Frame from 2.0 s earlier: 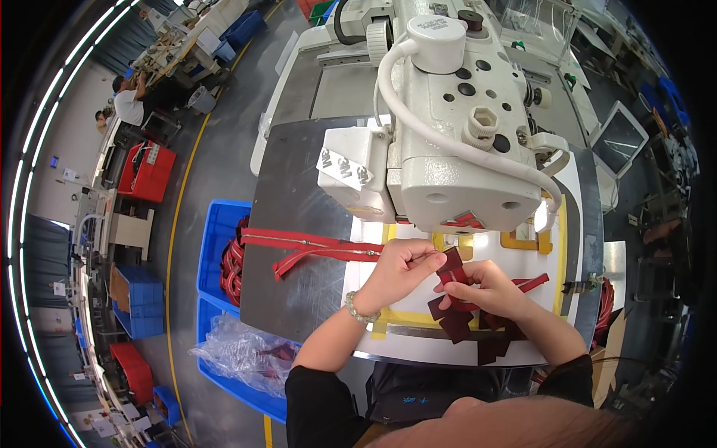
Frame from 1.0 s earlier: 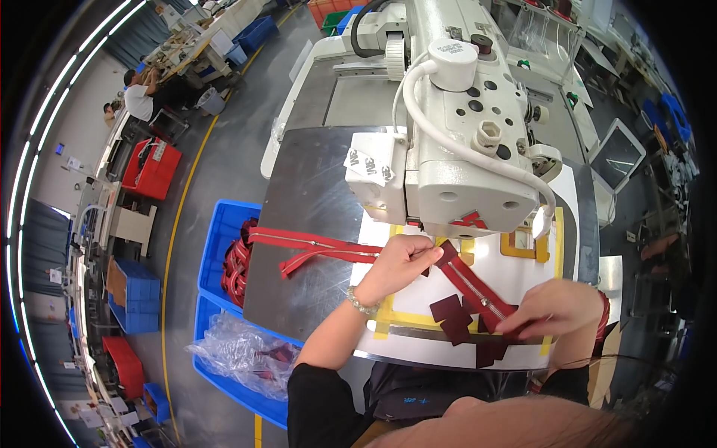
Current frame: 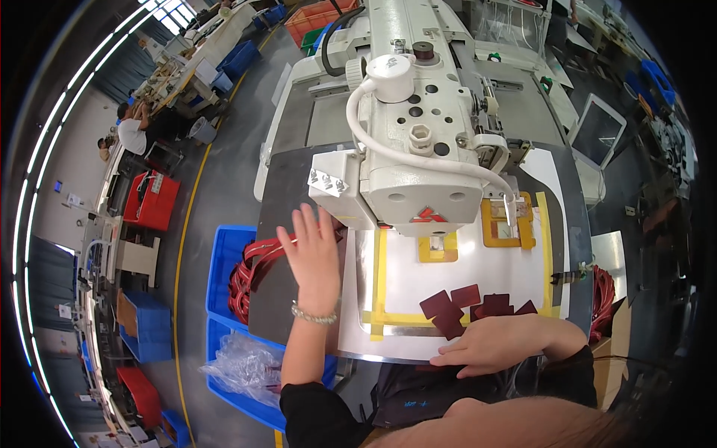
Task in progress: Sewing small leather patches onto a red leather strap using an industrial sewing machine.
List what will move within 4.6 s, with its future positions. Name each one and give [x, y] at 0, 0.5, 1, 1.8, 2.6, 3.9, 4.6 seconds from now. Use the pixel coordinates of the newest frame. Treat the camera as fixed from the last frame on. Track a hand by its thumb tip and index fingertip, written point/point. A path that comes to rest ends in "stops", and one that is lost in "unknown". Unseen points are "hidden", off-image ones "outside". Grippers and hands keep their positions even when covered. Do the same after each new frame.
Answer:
red zipper strap: [343, 299] [306, 285] stops
small maroon leather patch: [436, 305] [436, 304] [432, 301] [460, 273] [449, 265] [455, 267] [456, 267]
left hand: [322, 237]/[318, 212] [425, 312]/[449, 286] [424, 308]/[436, 283] [449, 292]/[455, 281] [439, 269]/[435, 268] [444, 270]/[441, 273] [448, 267]/[445, 272]
right hand: [460, 376]/[437, 361] [491, 327]/[493, 315] [469, 293]/[470, 281] [458, 276]/[460, 276] [457, 278]/[451, 268] [455, 277]/[456, 275] [455, 276]/[458, 275]

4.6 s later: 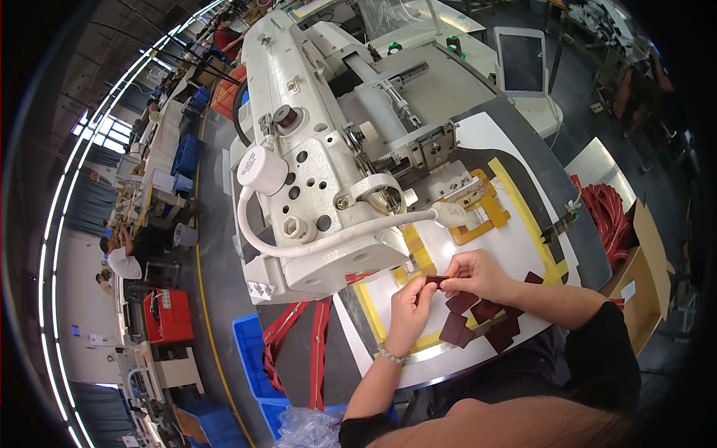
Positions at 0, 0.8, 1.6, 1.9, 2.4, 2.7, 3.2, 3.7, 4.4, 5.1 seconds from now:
small maroon leather patch: [438, 281] [412, 270] [413, 268] [415, 266] [410, 269] [410, 269] [413, 271] [414, 273] hidden hidden
left hand: [434, 282]/[434, 286] [407, 280]/[403, 270] [426, 292]/[413, 268] [431, 295]/[416, 267] [397, 300]/[399, 270] [391, 305]/[402, 275] [390, 304]/[404, 277] [389, 301]/[403, 277] [381, 303]/[395, 281] [383, 298]/[394, 281]
right hand: [444, 286]/[447, 284] [412, 261]/[419, 266] [410, 258]/[418, 263] [415, 259]/[422, 260] [443, 261]/[420, 261] [448, 262]/[424, 266] stops

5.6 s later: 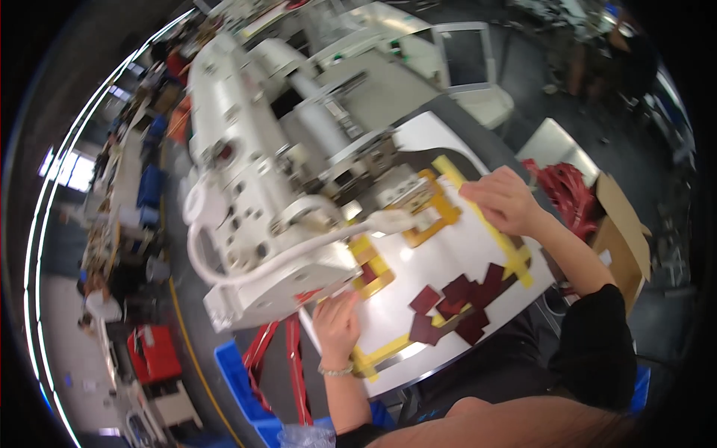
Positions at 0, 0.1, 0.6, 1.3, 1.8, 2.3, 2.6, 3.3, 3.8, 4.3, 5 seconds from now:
red zipper strap: hidden hidden [568, 246] [586, 211] [580, 234] [504, 272] [478, 267] [436, 267] [429, 228] stops
left hand: [348, 309]/[357, 294] [346, 313]/[354, 299] [357, 308]/[364, 296] [375, 334]/[377, 328] outside/[371, 437] [391, 437]/[384, 419] [432, 321]/[420, 297] [380, 293]/[376, 292] [424, 299]/[410, 282] [434, 302]/[400, 267] [432, 305]/[411, 277]
right hand: [485, 205]/[469, 196] [550, 180]/[543, 166] [567, 226]/[571, 227] [596, 190]/[597, 183] [600, 266]/[594, 250] [472, 282]/[468, 285] [455, 293]/[449, 285] [459, 266]/[429, 249] [440, 215]/[429, 220] [433, 218]/[425, 229] [409, 248]/[393, 237]

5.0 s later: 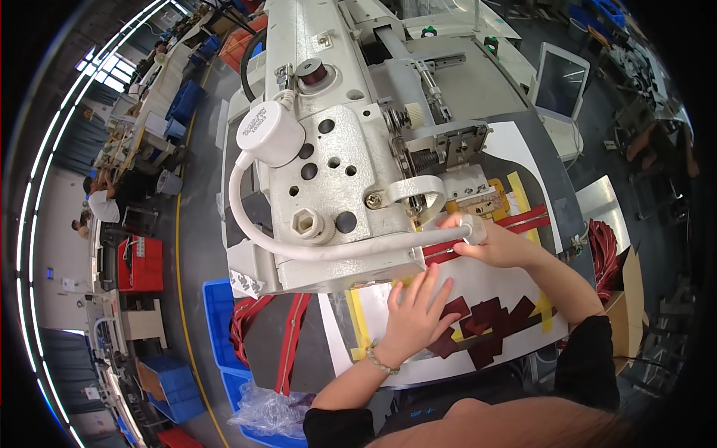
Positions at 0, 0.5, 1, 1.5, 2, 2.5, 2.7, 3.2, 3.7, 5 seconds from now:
red zipper strap: [484, 235] [492, 233] [511, 224] [521, 221] [508, 229] [507, 231] [510, 228] [520, 220] [517, 224] [499, 234]
left hand: [455, 316]/[448, 282] [446, 330]/[455, 314] [444, 326]/[440, 297] [447, 332]/[441, 299] [444, 334]/[440, 299] [442, 334]/[440, 302] [443, 334]/[440, 303] [442, 335]/[442, 307] [442, 329]/[441, 301] [438, 336]/[438, 304]
right hand: [457, 251]/[444, 234] [448, 262]/[436, 251] [465, 262]/[447, 254] [466, 266]/[446, 258] [465, 268]/[444, 260] [465, 271]/[445, 261] [466, 271]/[448, 260] [470, 271]/[453, 262] [467, 271]/[451, 261] [466, 274]/[446, 260]

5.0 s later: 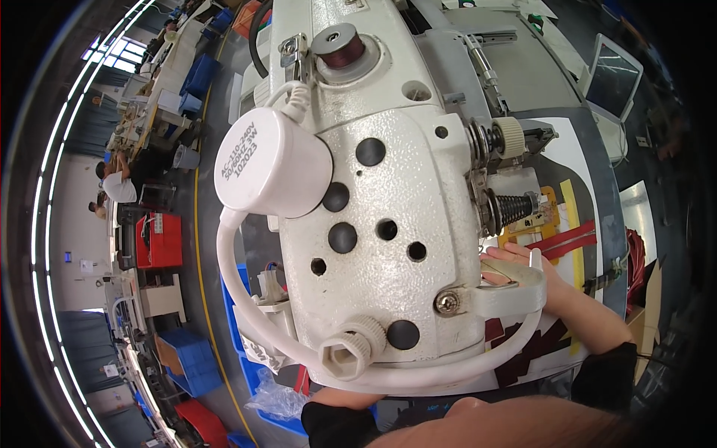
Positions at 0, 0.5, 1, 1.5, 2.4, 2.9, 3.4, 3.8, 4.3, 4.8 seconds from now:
red zipper strap: [543, 248] [544, 247] [585, 234] [564, 241] [566, 243] [555, 243] [553, 246] [569, 238] stops
left hand: [465, 345]/[469, 313] [464, 340]/[471, 311] [464, 333]/[478, 311] [470, 330]/[469, 310] [470, 330]/[471, 309] [467, 338]/[472, 313] [463, 342]/[469, 315] [465, 339]/[472, 306] [465, 337]/[472, 309] [451, 330]/[465, 308]
right hand: [503, 286]/[484, 271] [503, 285]/[485, 270] [504, 281]/[486, 271] [484, 293]/[477, 282] [483, 296]/[476, 279] [496, 282]/[481, 273] stops

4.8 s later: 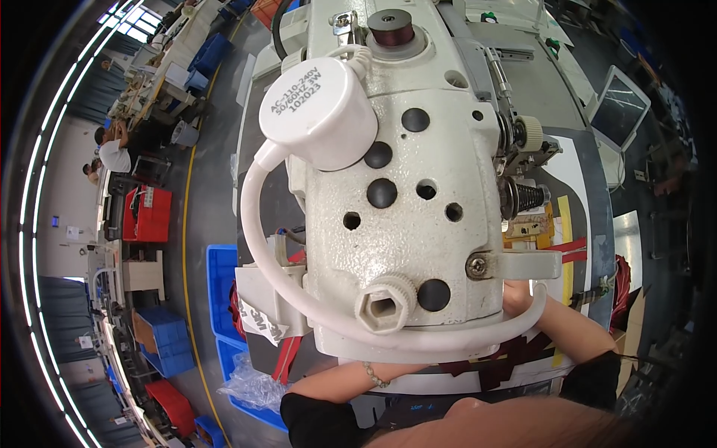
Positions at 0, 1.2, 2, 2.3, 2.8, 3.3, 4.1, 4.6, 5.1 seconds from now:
red zipper strap: [563, 251] [528, 257] [536, 255] [537, 254] [538, 254] [538, 253] [529, 255] stops
left hand: [437, 332]/[453, 311] [439, 321]/[444, 302] [428, 299]/[428, 286] [428, 299]/[428, 283] [426, 294]/[432, 282] [427, 293]/[432, 278] [422, 297]/[424, 276] [422, 301]/[427, 272] [413, 302]/[412, 277]
right hand: [485, 291]/[476, 280] [469, 298]/[463, 282] [466, 296]/[459, 279] [466, 295]/[459, 279] [469, 297]/[463, 282] [468, 296]/[462, 282] [459, 296]/[451, 279] stops

